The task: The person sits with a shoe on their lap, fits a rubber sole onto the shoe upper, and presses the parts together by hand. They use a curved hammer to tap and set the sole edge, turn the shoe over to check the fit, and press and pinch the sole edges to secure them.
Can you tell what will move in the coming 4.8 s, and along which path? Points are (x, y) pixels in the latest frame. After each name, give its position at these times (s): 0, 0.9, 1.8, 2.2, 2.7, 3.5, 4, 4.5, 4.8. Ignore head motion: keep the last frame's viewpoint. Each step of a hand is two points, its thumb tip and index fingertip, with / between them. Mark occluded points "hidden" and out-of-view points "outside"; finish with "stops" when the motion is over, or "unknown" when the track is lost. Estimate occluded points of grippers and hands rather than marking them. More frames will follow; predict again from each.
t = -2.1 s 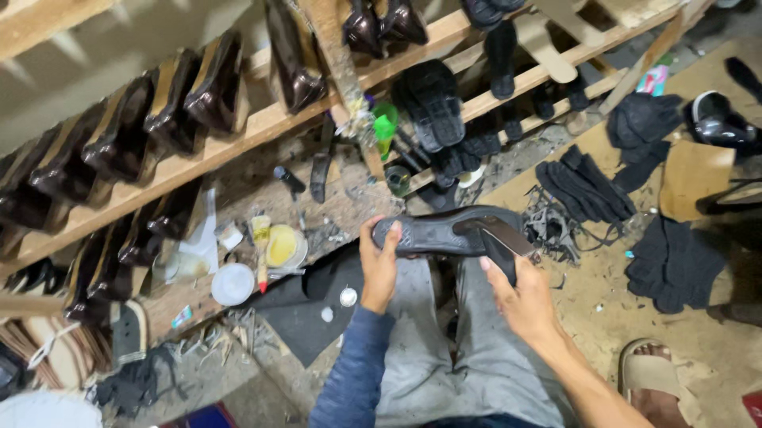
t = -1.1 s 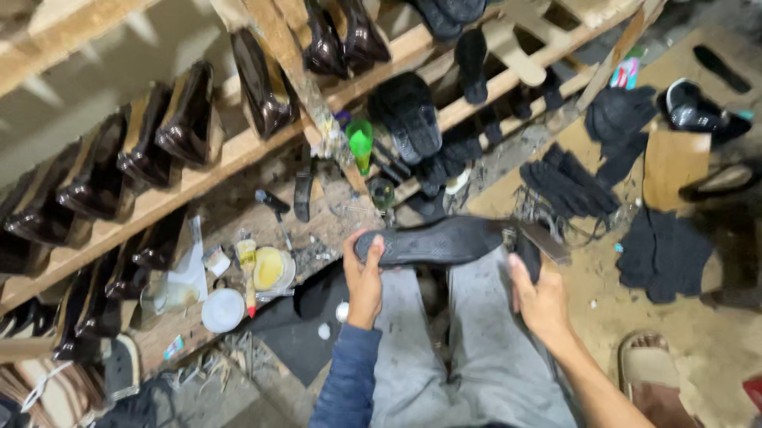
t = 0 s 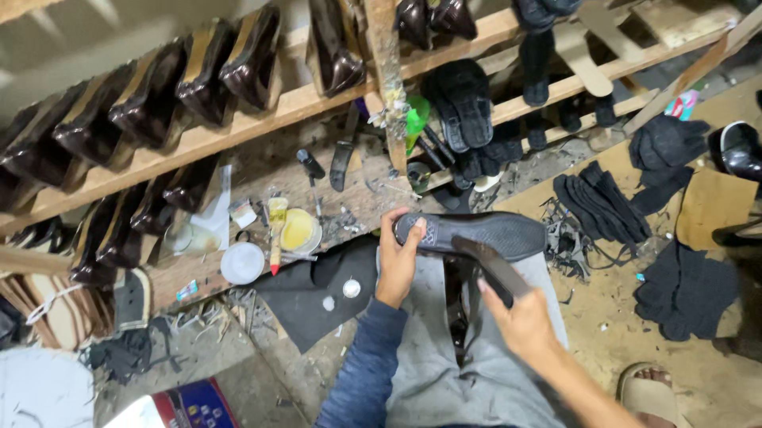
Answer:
glossy brown shoe with black sole on a wooden last: (469, 234) (470, 234) (464, 239) (450, 245) (439, 264) (448, 244) (477, 223) (451, 274) (461, 259)
curved metal hammer with black handle: (494, 269) (469, 252) (469, 298) (504, 357) (518, 418) stops
left hand: (420, 223)/(408, 210) (392, 217)/(408, 210) (407, 229)/(399, 216) (446, 278)/(418, 232) (467, 302)/(413, 228) (437, 299)/(394, 205) (417, 282)/(387, 182) (430, 236)/(481, 219) (418, 240)/(423, 196)
right hand: (490, 287)/(502, 287) (461, 264)/(465, 264) (478, 316)/(476, 296) (515, 342)/(514, 328) (459, 309)/(468, 256) (478, 290)/(493, 222) (531, 262)/(543, 200) (507, 270)/(498, 220) (463, 350)/(506, 272)

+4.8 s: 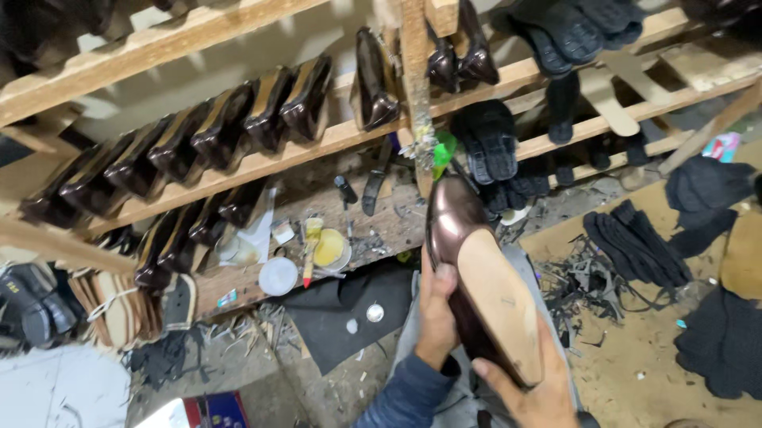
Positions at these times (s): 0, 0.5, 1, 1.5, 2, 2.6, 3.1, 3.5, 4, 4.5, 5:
glossy brown shoe with black sole on a wooden last: (482, 283) (488, 290) (490, 293) (531, 303) (532, 308) (524, 303) (478, 276) (465, 294) (461, 264) (462, 267) (468, 275)
left hand: (441, 261)/(448, 222) (437, 236)/(471, 224) (440, 238)/(473, 225) (470, 266)/(463, 228) (475, 273)/(464, 233) (451, 264)/(461, 202) (501, 321)/(473, 279) (482, 322)/(462, 301) (473, 275)/(450, 243) (471, 266)/(464, 237) (483, 278)/(475, 247)
right hand: (483, 374)/(527, 299) (472, 366)/(518, 334) (476, 370)/(525, 340) (573, 364)/(549, 318) (577, 366)/(545, 313) (575, 371)/(563, 311) (536, 316)/(548, 257) (469, 339)/(474, 298) (466, 290)/(473, 234) (494, 261)/(479, 241) (489, 261)/(492, 257)

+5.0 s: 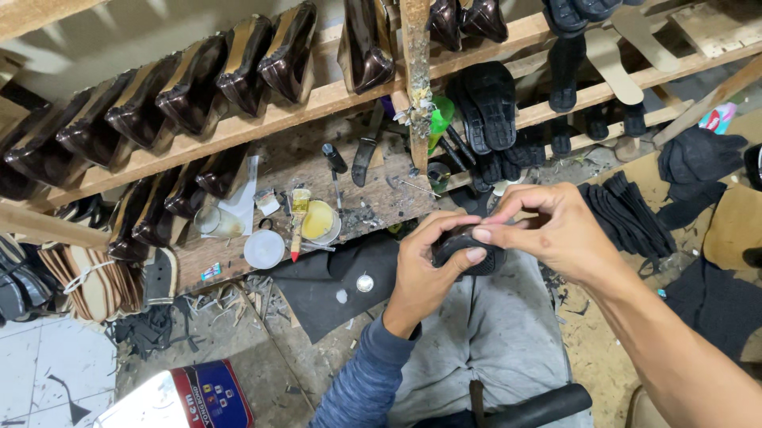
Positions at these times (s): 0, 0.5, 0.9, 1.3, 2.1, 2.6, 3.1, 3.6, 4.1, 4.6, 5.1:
glossy brown shoe with black sole on a wooden last: (466, 250) (461, 247) (461, 246) (458, 246) (462, 246) (462, 251) (481, 256) (459, 253) (463, 265) (459, 263) (457, 263)
left hand: (481, 253)/(474, 220) (474, 250)/(468, 219) (470, 246)/(465, 215) (467, 240)/(463, 211) (472, 242)/(467, 213) (476, 259)/(466, 226) (509, 274)/(495, 235) (475, 263)/(462, 230) (483, 286)/(472, 250) (479, 279)/(467, 244) (475, 274)/(463, 239)
right hand: (488, 236)/(491, 232) (479, 231)/(484, 230) (477, 232)/(477, 228) (470, 223)/(474, 221) (468, 215)/(481, 215) (505, 242)/(496, 227) (514, 272)/(519, 254) (556, 238)/(560, 254) (503, 271)/(487, 255) (489, 267)/(478, 253) (476, 258)/(474, 248)

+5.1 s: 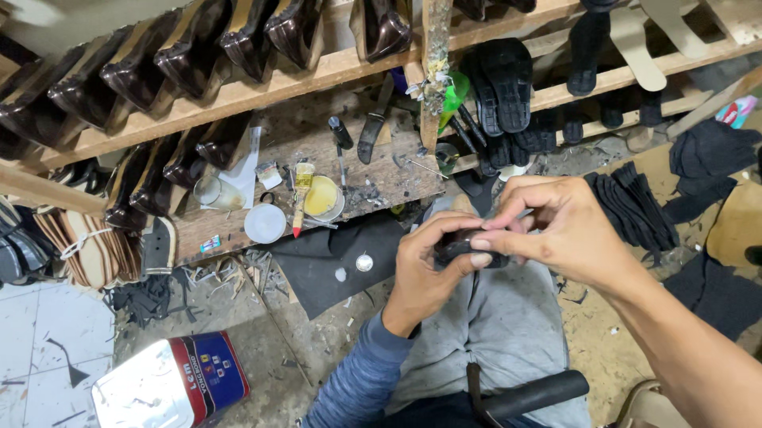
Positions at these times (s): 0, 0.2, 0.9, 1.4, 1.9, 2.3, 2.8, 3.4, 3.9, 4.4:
glossy brown shoe with black sole on a wooden last: (467, 245) (465, 242) (464, 244) (464, 242) (470, 247) (473, 244) (477, 244) (426, 240) (416, 268) (397, 262)
left hand: (485, 257)/(475, 221) (483, 257)/(473, 221) (483, 254)/(473, 219) (482, 253)/(472, 219) (485, 254)/(474, 221) (499, 263)/(488, 226) (506, 263)/(496, 225) (425, 241)/(407, 219) (413, 279)/(410, 251) (396, 273)/(392, 246)
right hand: (488, 240)/(486, 230) (487, 244)/(480, 234) (484, 241)/(482, 231) (478, 239)/(479, 229) (485, 221)/(489, 224) (520, 255)/(514, 234) (528, 264)/(531, 246) (528, 396)/(529, 386) (482, 236)/(476, 231) (421, 166)/(420, 162)

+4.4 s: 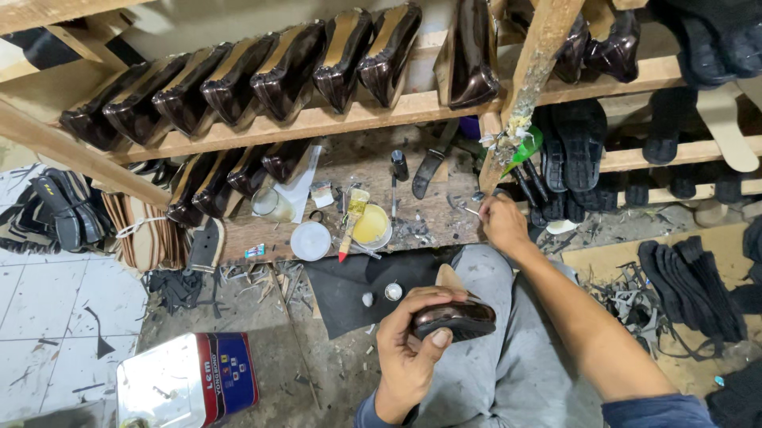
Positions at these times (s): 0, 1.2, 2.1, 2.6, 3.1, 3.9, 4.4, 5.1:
glossy brown shoe with black sole on a wooden last: (454, 316) (529, 310) (524, 304) (522, 303) (523, 304) (522, 308) (520, 310) (520, 316)
thin metal pick: (473, 212) (579, 316) (566, 309) (565, 312) (563, 309) (558, 310) (560, 317) (589, 287)
left hand: (451, 329)/(450, 298) (556, 323)/(559, 291) (547, 313)/(552, 284) (546, 313)/(550, 284) (546, 315)/(549, 283) (548, 318)/(551, 285) (545, 321)/(549, 288) (545, 329)/(548, 296)
right hand: (477, 210)/(476, 206) (595, 318)/(596, 303) (602, 321)/(582, 299) (588, 323)/(578, 297) (593, 321)/(576, 292) (592, 320)/(573, 296) (587, 326)/(577, 302) (611, 303)/(592, 279)

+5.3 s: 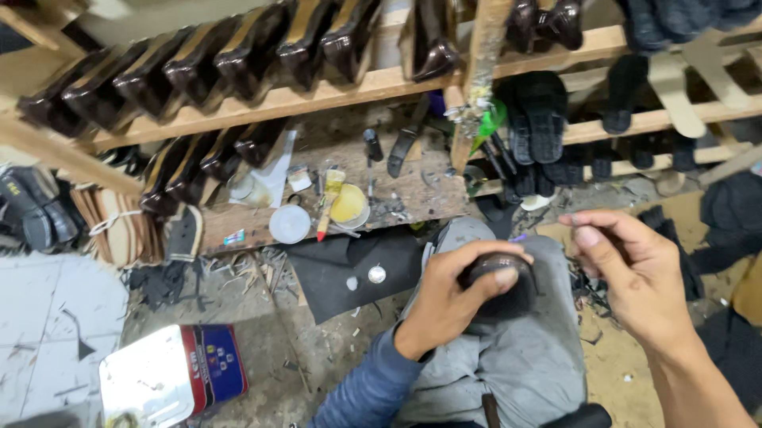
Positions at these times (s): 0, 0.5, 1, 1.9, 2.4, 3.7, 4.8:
glossy brown shoe with black sole on a wooden last: (498, 285) (489, 319) (489, 319) (489, 319) (489, 319) (489, 319) hidden
thin metal pick: (550, 224) (496, 217) (479, 216) (501, 204) (502, 202) (517, 204) hidden
left hand: (501, 279)/(507, 258) (429, 239)/(424, 221) (302, 228)/(300, 218) (363, 225)/(352, 211) (363, 220)/(356, 214) (350, 319)/(348, 320) (382, 286)/(376, 282)
right hand: (579, 236)/(566, 222) (508, 230)/(504, 218) (485, 225)/(483, 220) (499, 210)/(498, 206) (498, 212)/(496, 207) (514, 210)/(515, 208) (538, 263)/(536, 254)

